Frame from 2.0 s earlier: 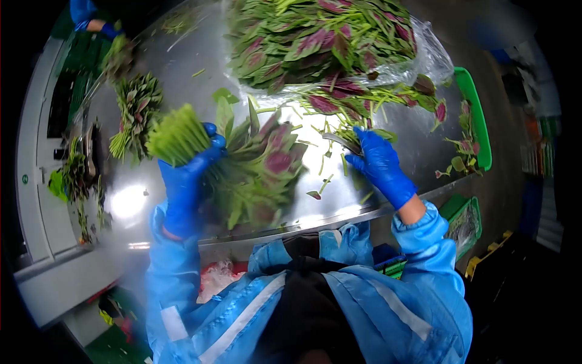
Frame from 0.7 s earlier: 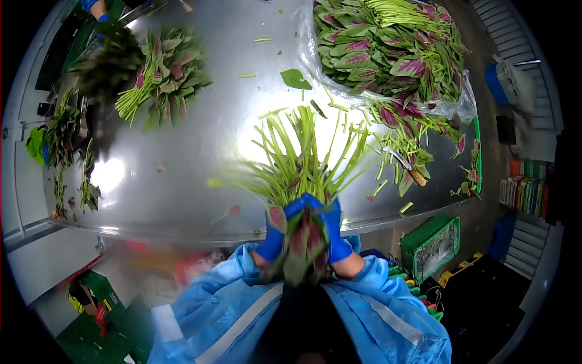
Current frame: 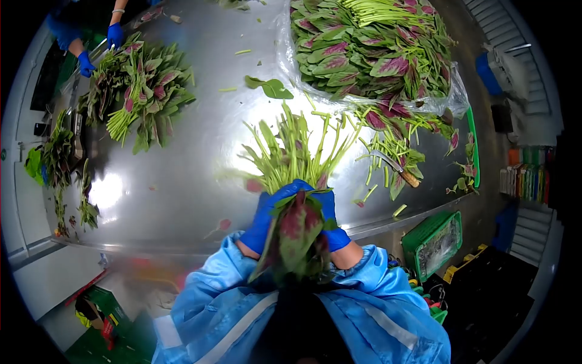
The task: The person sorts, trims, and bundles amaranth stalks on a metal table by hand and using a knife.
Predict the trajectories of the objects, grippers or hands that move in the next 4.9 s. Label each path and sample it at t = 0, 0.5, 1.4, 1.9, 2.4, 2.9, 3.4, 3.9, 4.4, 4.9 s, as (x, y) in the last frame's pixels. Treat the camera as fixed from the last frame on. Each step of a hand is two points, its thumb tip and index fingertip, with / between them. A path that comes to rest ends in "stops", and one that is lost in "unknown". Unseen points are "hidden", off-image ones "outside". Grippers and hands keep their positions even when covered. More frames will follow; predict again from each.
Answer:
bunch of amaranth stalks: (296, 193) (270, 242) (302, 261) (307, 260) (305, 257) (309, 259) (322, 266) stops
left hand: (293, 190)/(300, 179) (256, 257)/(270, 224) (305, 283)/(300, 242) (303, 282)/(293, 243) (300, 280)/(293, 243) (305, 282)/(297, 244) (328, 286)/(326, 245) (326, 288)/(323, 247) (329, 287)/(326, 246) (318, 289)/(316, 251)
right hand: (305, 188)/(295, 180) (285, 269)/(279, 247) (325, 260)/(323, 250) (349, 220)/(343, 208) (331, 228)/(330, 222) (352, 201)/(350, 196) (331, 218)/(337, 201) (322, 217)/(314, 202) (337, 233)/(338, 218) (361, 171)/(364, 158)

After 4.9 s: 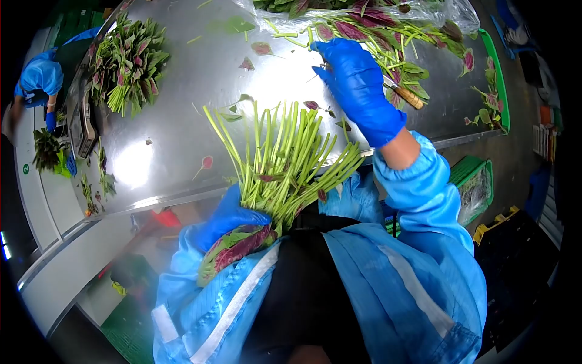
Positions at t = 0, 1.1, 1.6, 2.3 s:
left hand: (268, 222)/(272, 177) (265, 218)/(271, 175) (264, 219)/(271, 173) (260, 240)/(282, 186)
right hand: (307, 74)/(307, 59) (289, 177)/(281, 153) (291, 148)/(296, 137) (268, 78)/(262, 82)

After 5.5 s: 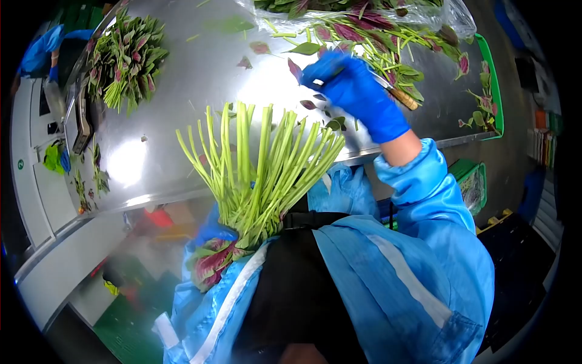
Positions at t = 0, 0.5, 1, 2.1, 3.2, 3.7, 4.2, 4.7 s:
bunch of amaranth stalks: hidden (269, 206) (241, 210) (249, 117) (226, 79) (151, 126) (153, 113) (245, 104)
right hand: (312, 76)/(299, 85) (267, 90)/(249, 47) (328, 218)/(300, 185) (281, 162)/(279, 155) (290, 94)/(290, 96) (341, 72)/(338, 74) (281, 112)/(277, 108) (261, 160)/(260, 153)

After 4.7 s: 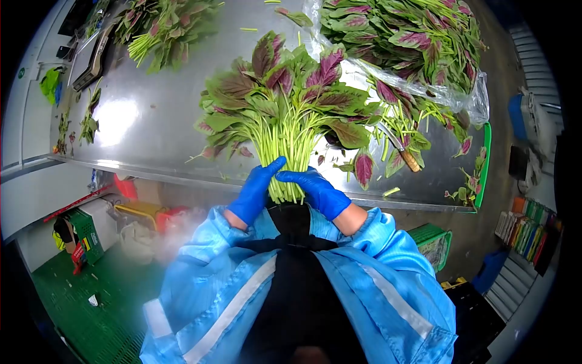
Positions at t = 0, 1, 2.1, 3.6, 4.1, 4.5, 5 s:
bunch of amaranth stalks: (284, 118) (348, 76) (288, 126) (171, 93) (283, 109) (286, 109) (281, 109)
left hand: (279, 161)/(287, 159) (154, 133)/(168, 122) (292, 169)/(296, 157) (185, 137)/(193, 119) (288, 159)/(296, 159) (285, 153)/(299, 147) (289, 156)/(304, 148)
right hand: (281, 175)/(278, 168) (350, 116)/(334, 115) (307, 170)/(305, 171) (380, 135)/(372, 133) (296, 149)/(289, 147) (297, 156)/(305, 146) (293, 121)/(298, 104)

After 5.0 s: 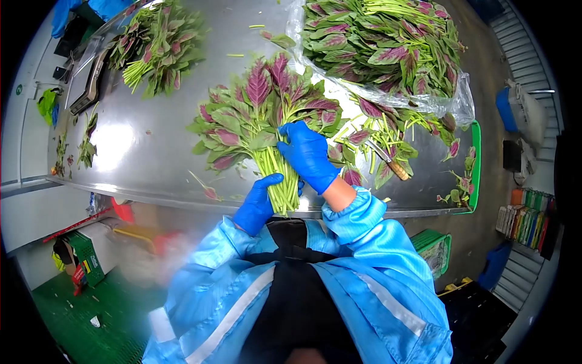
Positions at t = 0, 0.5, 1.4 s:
bunch of amaranth stalks: (268, 132) (263, 131) (277, 146)
left hand: (278, 177)/(292, 168) (288, 185)/(293, 173) (219, 152)/(217, 133)
right hand: (280, 143)/(284, 127) (282, 157)/(283, 150) (333, 93)/(296, 91)

